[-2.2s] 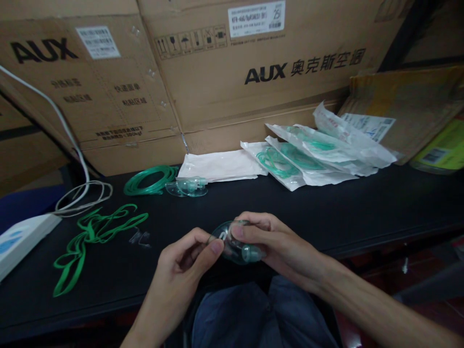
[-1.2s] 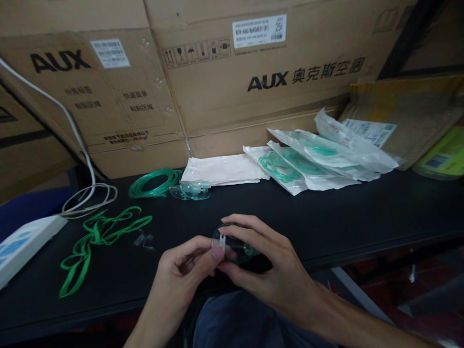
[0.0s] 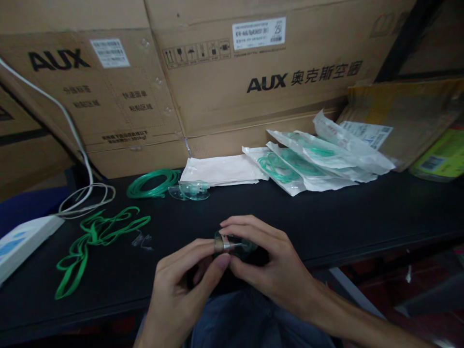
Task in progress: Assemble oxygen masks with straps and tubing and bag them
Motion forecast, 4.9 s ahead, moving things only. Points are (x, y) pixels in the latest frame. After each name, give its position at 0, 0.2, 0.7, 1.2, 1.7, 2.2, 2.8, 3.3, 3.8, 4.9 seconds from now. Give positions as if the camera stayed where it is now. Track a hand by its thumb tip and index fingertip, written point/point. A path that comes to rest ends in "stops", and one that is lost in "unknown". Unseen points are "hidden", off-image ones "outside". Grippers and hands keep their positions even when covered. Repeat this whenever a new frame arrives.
clear green oxygen mask: (235, 244) (235, 251) (226, 239) (224, 242) (226, 268) (223, 274) (216, 256) (217, 254) (217, 254) (262, 202)
green elastic strap: hidden hidden hidden hidden hidden hidden hidden (113, 227) (37, 217) (218, 236)
left hand: (226, 256)/(234, 250) (224, 257)/(231, 256) (213, 250)/(223, 248) (193, 236)/(204, 248) (206, 261)/(214, 260) (213, 260)/(216, 257) (186, 242)/(190, 237) (117, 234)/(121, 233) (15, 174)/(19, 170) (238, 284)/(247, 262)
right hand: (229, 258)/(219, 237) (228, 262)/(220, 245) (223, 262)/(221, 222) (225, 257)/(216, 226) (222, 301)/(209, 257) (220, 299)/(200, 246) (219, 280)/(207, 244) (219, 276)/(210, 239) (217, 277)/(208, 244) (265, 204)/(264, 192)

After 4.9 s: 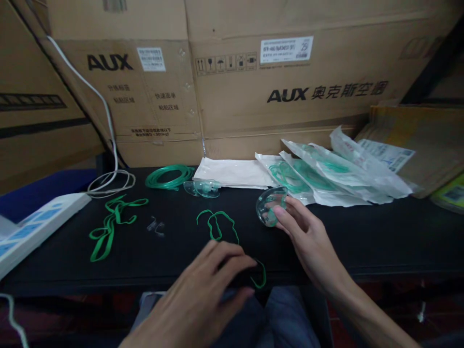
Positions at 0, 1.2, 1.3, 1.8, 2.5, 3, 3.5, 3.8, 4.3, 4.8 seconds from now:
clear green oxygen mask: (271, 207) (254, 223) (254, 222) (257, 221) (260, 225) (261, 224) (259, 224) (255, 229) (251, 227) (250, 225)
green elastic strap: (226, 232) (216, 212) (216, 211) (218, 210) (218, 212) (219, 212) (220, 211) (223, 209) stops
left hand: (240, 278)/(251, 259) (243, 231)/(251, 229) (243, 231)/(251, 230) (244, 237)/(252, 239) (243, 236)/(248, 240) (244, 236)/(249, 240) (245, 237)/(252, 236) (241, 238)/(249, 228) (250, 250)/(253, 231) (248, 247)/(251, 234)
right hand: (274, 208)/(273, 198) (258, 235)/(251, 210) (259, 231)/(251, 211) (260, 228)/(255, 210) (258, 229)/(254, 213) (260, 227)/(255, 213) (258, 229)/(257, 215) (252, 234)/(255, 220) (258, 241)/(254, 234) (254, 239)/(250, 241)

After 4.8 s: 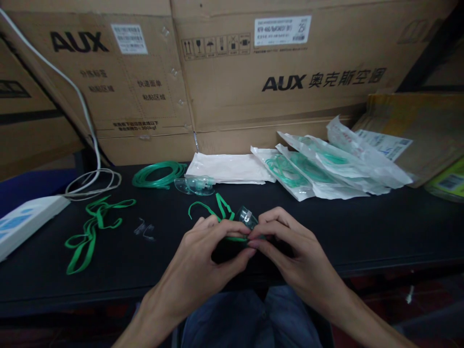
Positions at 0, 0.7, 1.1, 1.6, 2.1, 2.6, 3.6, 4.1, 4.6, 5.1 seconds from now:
clear green oxygen mask: (248, 224) (249, 228) (249, 228) (255, 228) (254, 228) (256, 230) (265, 224) (260, 231) (259, 240) (254, 240)
green elastic strap: (220, 210) (219, 209) (224, 215) (219, 210) (220, 213) (221, 211) (235, 234) (233, 239) (235, 239) (240, 226)
left hand: (247, 249)/(250, 234) (240, 247)/(246, 237) (240, 246)/(245, 237) (242, 248)/(252, 244) (202, 219)/(212, 213) (182, 209)/(197, 205) (235, 219)/(244, 217) (237, 221)/(244, 220) (237, 227)/(246, 217) (238, 230)/(246, 227)
right hand: (254, 240)/(249, 243) (272, 238)/(266, 247) (297, 237)/(294, 244) (265, 250)/(257, 230) (253, 232)/(246, 221) (256, 234)/(249, 223) (273, 234)/(262, 214) (268, 243)/(258, 220) (264, 250)/(252, 225) (266, 247)/(246, 240)

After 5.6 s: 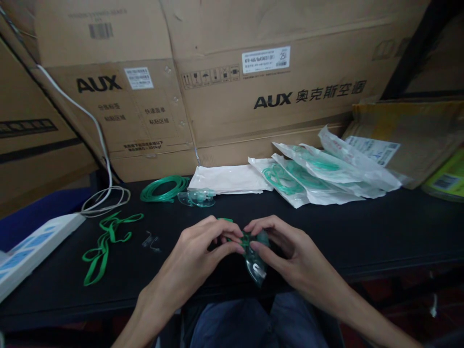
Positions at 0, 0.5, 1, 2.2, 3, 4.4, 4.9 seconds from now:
clear green oxygen mask: (255, 257) (256, 263) (257, 264) (257, 258) (255, 251) (254, 248) (255, 224)
green elastic strap: (231, 227) (230, 229) (231, 233) (235, 236) (243, 239) (246, 241) (228, 219)
left hand: (238, 247)/(244, 240) (239, 252)/(245, 247) (245, 255)/(251, 243) (248, 253)/(255, 242) (243, 248)/(250, 240) (241, 247)/(252, 242) (246, 242)/(256, 240)
right hand: (252, 243)/(249, 239) (251, 250)/(247, 250) (252, 247)/(248, 251) (258, 242)/(250, 248) (266, 243)/(259, 245) (268, 246)/(263, 245) (257, 231)/(250, 227)

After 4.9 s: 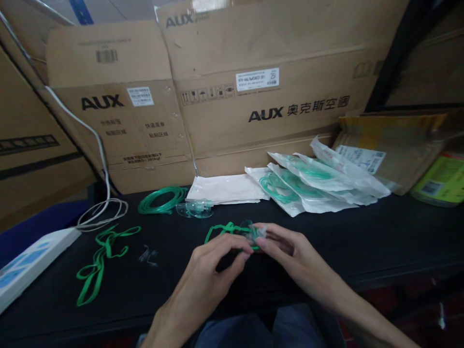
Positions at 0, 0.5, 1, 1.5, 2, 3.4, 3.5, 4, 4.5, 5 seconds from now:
clear green oxygen mask: (252, 235) (252, 240) (248, 243) (253, 237) (260, 241) (275, 235) (274, 234) (274, 235) (277, 236) (286, 236)
green elastic strap: (226, 230) (224, 223) (223, 224) (225, 227) (228, 237) (236, 247) (237, 247) (236, 247) (236, 247) (245, 245)
coiled green oxygen tubing: (162, 200) (162, 200) (162, 200) (162, 200) (162, 200) (168, 198) (169, 199) (167, 199) (162, 197) (124, 159)
left hand: (244, 253)/(253, 251) (239, 253)/(244, 233) (234, 252)/(248, 243) (234, 254)/(249, 243) (244, 254)/(265, 250) (176, 195)/(174, 196) (178, 197)/(175, 197) (175, 194)/(174, 193) (159, 176)/(164, 182) (162, 161)/(156, 156)
right hand: (254, 242)/(247, 238) (252, 249)/(251, 229) (248, 257)/(245, 230) (251, 247)/(254, 227) (244, 249)/(243, 248) (256, 241)/(257, 226) (256, 241)/(256, 226) (256, 242)/(256, 226) (257, 242)/(259, 230) (260, 241)/(264, 232)

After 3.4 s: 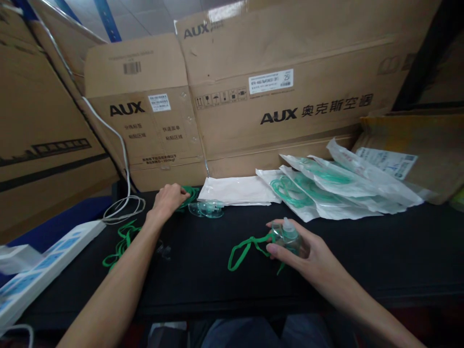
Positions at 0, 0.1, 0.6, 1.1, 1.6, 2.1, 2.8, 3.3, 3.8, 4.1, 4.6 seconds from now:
clear green oxygen mask: (286, 239) (286, 238) (286, 239) (289, 240) (299, 241) (347, 246) (316, 216) (303, 241) (300, 295) stops
green elastic strap: (246, 248) (247, 248) (246, 248) (246, 249) (255, 247) (322, 284) (302, 260) (309, 310) (284, 346) (279, 342) (277, 342)
coiled green oxygen tubing: (181, 197) (182, 198) (181, 198) (177, 196) (146, 160) (246, 248) (229, 253) (243, 252) (239, 252) (238, 248) (235, 249)
left hand: (189, 195)/(187, 195) (191, 197)/(188, 196) (188, 193)/(187, 192) (174, 176)/(179, 181) (178, 162)/(172, 157) (257, 284)/(268, 272) (259, 304)/(261, 260) (235, 287)/(245, 277) (240, 294)/(251, 278) (240, 286)/(256, 270) (240, 283)/(255, 273)
right hand: (267, 243)/(268, 229) (267, 244)/(267, 229) (267, 245)/(267, 229) (268, 245)/(270, 233) (271, 244)/(276, 236) (321, 231)/(320, 229) (293, 228)/(302, 208) (277, 247)/(282, 241) (270, 302)/(274, 276) (267, 302)/(269, 274) (269, 301)/(269, 275)

